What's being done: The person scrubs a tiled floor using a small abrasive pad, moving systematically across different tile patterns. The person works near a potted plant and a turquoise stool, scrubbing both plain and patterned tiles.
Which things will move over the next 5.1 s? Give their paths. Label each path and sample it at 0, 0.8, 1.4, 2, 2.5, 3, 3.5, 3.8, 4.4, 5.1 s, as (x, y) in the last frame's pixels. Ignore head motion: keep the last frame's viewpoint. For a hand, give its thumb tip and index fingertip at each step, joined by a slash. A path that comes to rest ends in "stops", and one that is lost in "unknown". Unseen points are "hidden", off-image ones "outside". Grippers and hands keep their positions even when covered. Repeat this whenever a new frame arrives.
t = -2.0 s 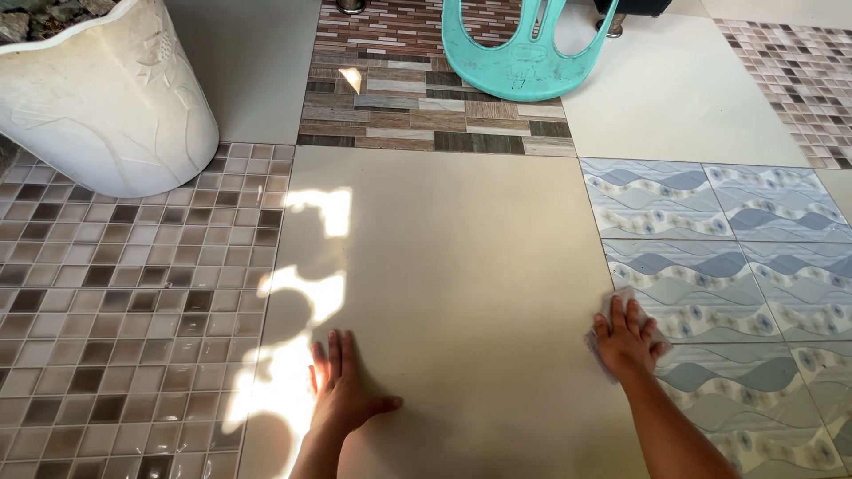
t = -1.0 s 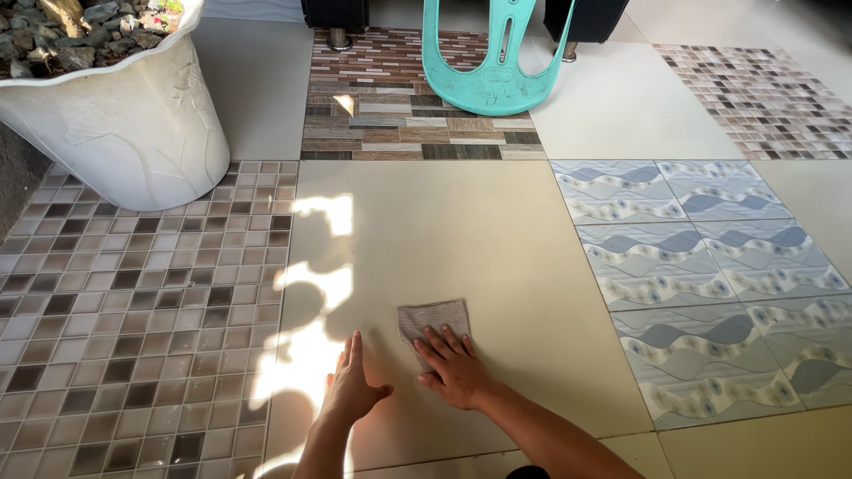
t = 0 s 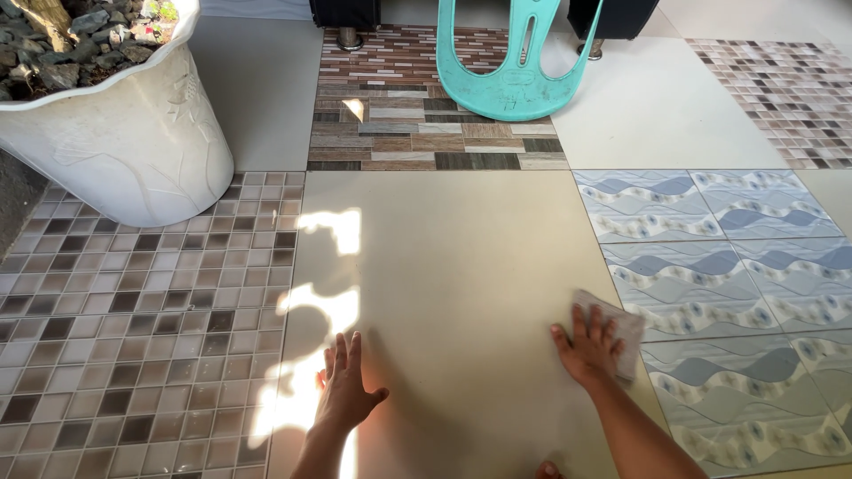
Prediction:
small gray scrubbing pad: (606, 333) (440, 294) (618, 276) (417, 261) (514, 234) (600, 253) (421, 280) (427, 272) (615, 273) (453, 276)
left hand: (386, 394)/(355, 334) (426, 347)/(410, 273) (429, 335)/(397, 269) (423, 339)/(384, 264) (422, 338)/(387, 264) (423, 335)/(387, 260) (424, 340)/(382, 270) (421, 337)/(380, 266) (426, 336)/(387, 262) (412, 280)/(387, 246)
right hand: (553, 327)/(579, 305) (421, 322)/(410, 299) (588, 277)/(598, 260) (403, 284)/(394, 262) (491, 239)/(493, 219) (574, 249)/(587, 235) (403, 303)/(394, 277) (411, 297)/(401, 274) (586, 274)/(598, 257) (428, 280)/(433, 261)

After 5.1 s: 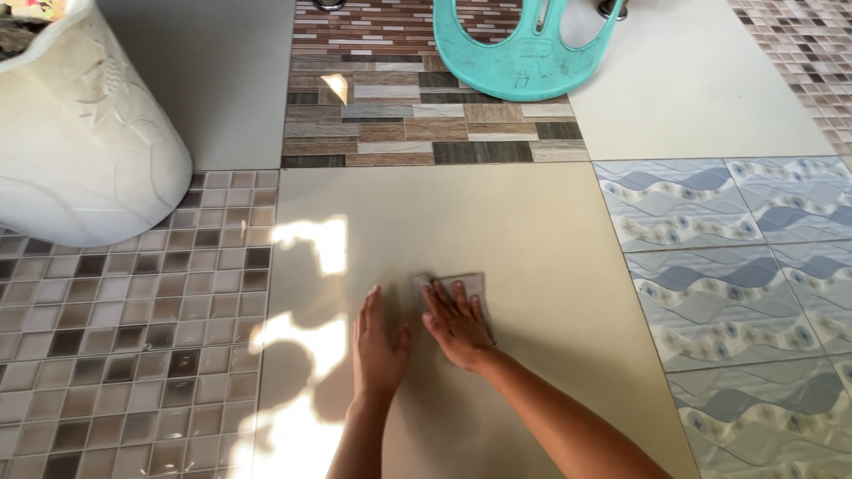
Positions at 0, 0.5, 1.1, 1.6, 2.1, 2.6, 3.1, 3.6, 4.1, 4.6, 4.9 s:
small gray scrubbing pad: (454, 307) (413, 345) (216, 412) (315, 354) (493, 348) (329, 327) (291, 323) (497, 289) (440, 287) (251, 325) (241, 328)
left hand: (406, 323)/(374, 282) (457, 349)/(443, 316) (273, 404)/(240, 367) (361, 348)/(331, 319) (530, 371)/(524, 331) (371, 335)/(355, 299) (333, 303)/(297, 285) (536, 301)/(521, 269) (481, 296)/(460, 265) (299, 310)/(262, 288) (287, 311)/(243, 292)
right hand: (425, 317)/(429, 287) (481, 338)/(490, 307) (514, 359)/(524, 318) (527, 369)/(530, 330) (535, 372)/(534, 330) (535, 348)/(535, 317) (548, 311)/(546, 287) (537, 285)/(539, 260) stops

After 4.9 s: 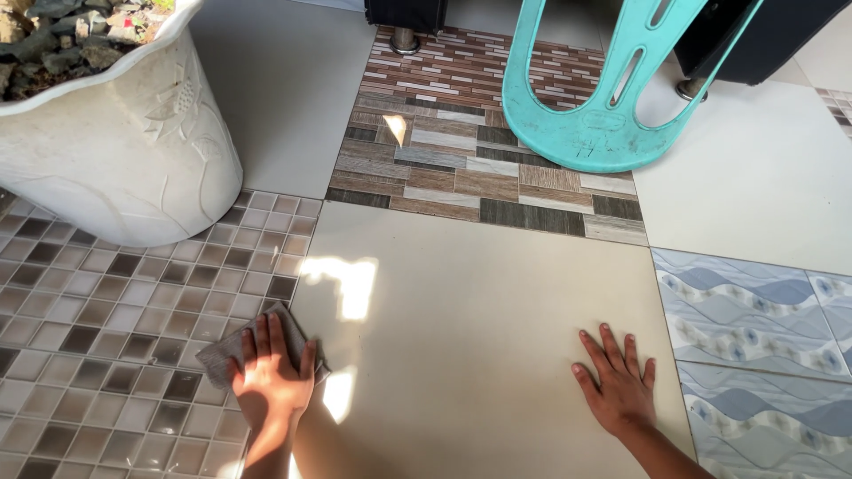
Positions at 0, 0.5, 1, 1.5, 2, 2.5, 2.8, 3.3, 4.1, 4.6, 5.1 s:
small gray scrubbing pad: (261, 354) (354, 350) (554, 368) (358, 367) (285, 385) (480, 310) (571, 327) (479, 292) (476, 278) (588, 271) (457, 251)
left hand: (310, 344)/(271, 315) (396, 339)/(362, 314) (591, 387)/(578, 347) (390, 362)/(363, 331) (323, 361)/(283, 347) (512, 312)/(489, 282) (606, 337)/(591, 306) (510, 294)/(484, 265) (508, 277)/(480, 251) (622, 285)/(605, 255) (488, 252)/(465, 225)
right hand: (576, 369)/(585, 334) (577, 369)/(585, 330) (590, 368)/(587, 336) (586, 365)/(586, 333) (586, 364)/(585, 333) (587, 356)/(587, 327) (603, 341)/(604, 315) (595, 337)/(606, 307) (598, 335)/(609, 304) (587, 338)/(629, 300) (593, 334)/(615, 302)

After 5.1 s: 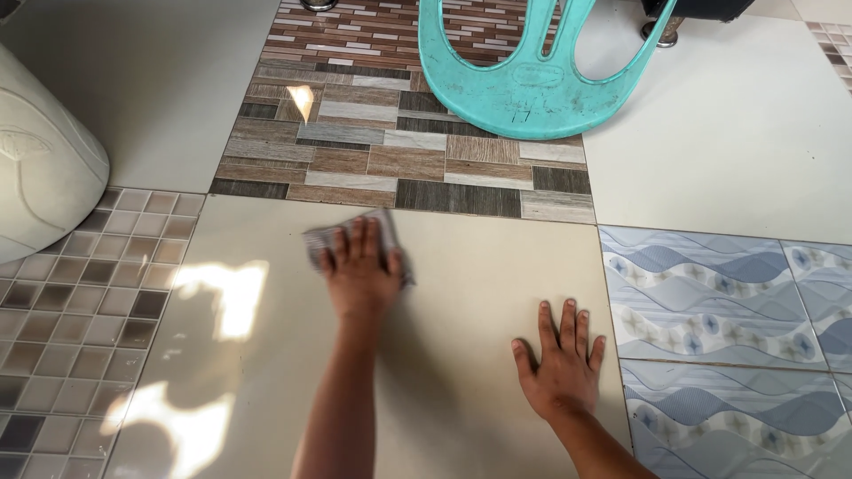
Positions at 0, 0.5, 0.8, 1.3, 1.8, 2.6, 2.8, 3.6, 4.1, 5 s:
small gray scrubbing pad: (357, 251) (247, 291) (359, 244) (553, 260) (458, 282) (364, 313) (466, 296) (572, 278) (572, 219) (570, 362)
left hand: (392, 251)/(368, 219) (287, 275)/(248, 256) (394, 242)/(367, 215) (573, 286)/(581, 259) (492, 297)/(483, 259) (403, 308)/(372, 276) (506, 304)/(481, 268) (611, 296)/(595, 259) (610, 232)/(594, 199) (610, 378)/(597, 334)
right hand: (516, 344)/(545, 305) (521, 341)/(536, 304) (537, 332)/(563, 301) (539, 333)/(570, 306) (543, 330)/(575, 302) (569, 343)/(575, 313) (606, 342)/(603, 316) (614, 332)/(613, 301) (614, 327)/(618, 296) (623, 331)/(626, 297)

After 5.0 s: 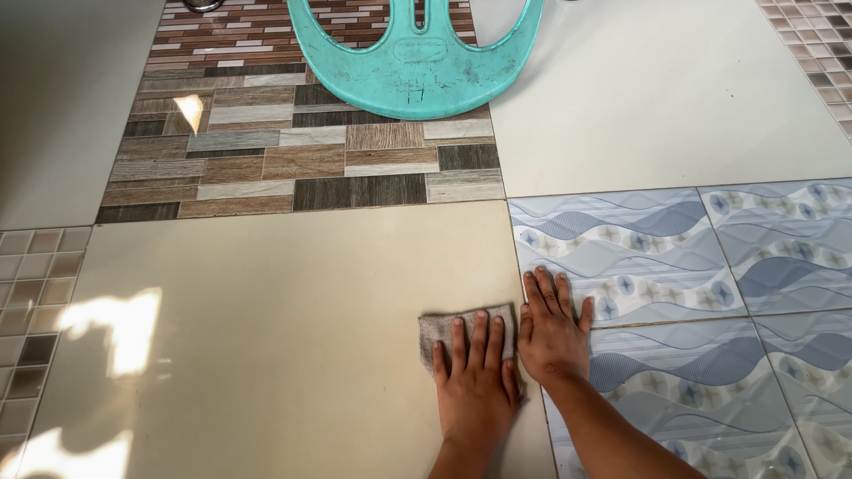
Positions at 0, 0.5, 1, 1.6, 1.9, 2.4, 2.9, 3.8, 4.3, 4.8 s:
small gray scrubbing pad: (469, 350) (466, 214) (464, 273) (467, 376) (472, 291) (473, 210) (475, 312) (471, 255) (468, 232) (457, 363)
left hand: (508, 362)/(494, 318) (500, 219)/(487, 188) (502, 283)/(485, 246) (507, 383)/(490, 339) (509, 302)/(496, 266) (510, 216)/(497, 186) (512, 329)/(503, 291) (506, 265)/(496, 230) (505, 239)/(492, 205) (496, 375)/(474, 330)

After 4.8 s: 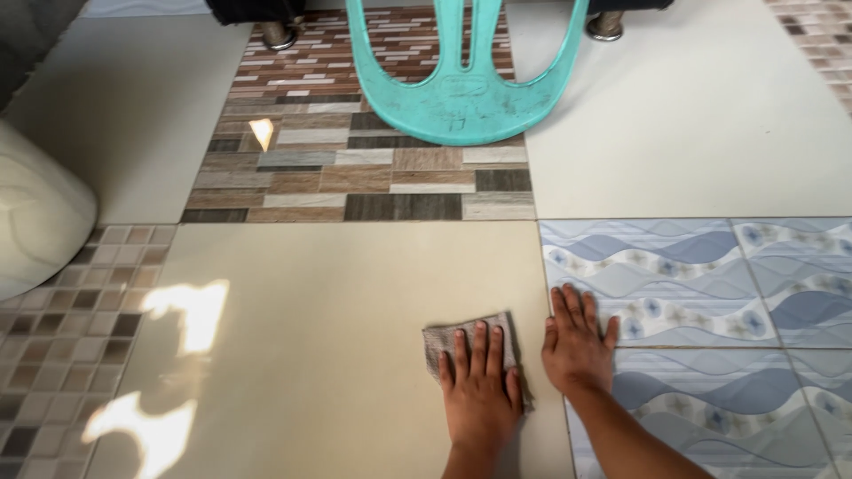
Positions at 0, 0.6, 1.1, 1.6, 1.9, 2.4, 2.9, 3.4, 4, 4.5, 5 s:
small gray scrubbing pad: (474, 358) (477, 295) (477, 243) (441, 359) (431, 371) (423, 263) (439, 236) (526, 246) (426, 267) (340, 272) (482, 260)
left hand: (511, 370)/(492, 329) (511, 302)/(493, 266) (511, 248)/(494, 218) (476, 368)/(458, 329) (470, 381)/(451, 337) (459, 268)/(439, 235) (473, 241)/(452, 211) (557, 260)/(554, 229) (457, 275)/(445, 239) (375, 267)/(350, 241) (524, 265)/(508, 221)

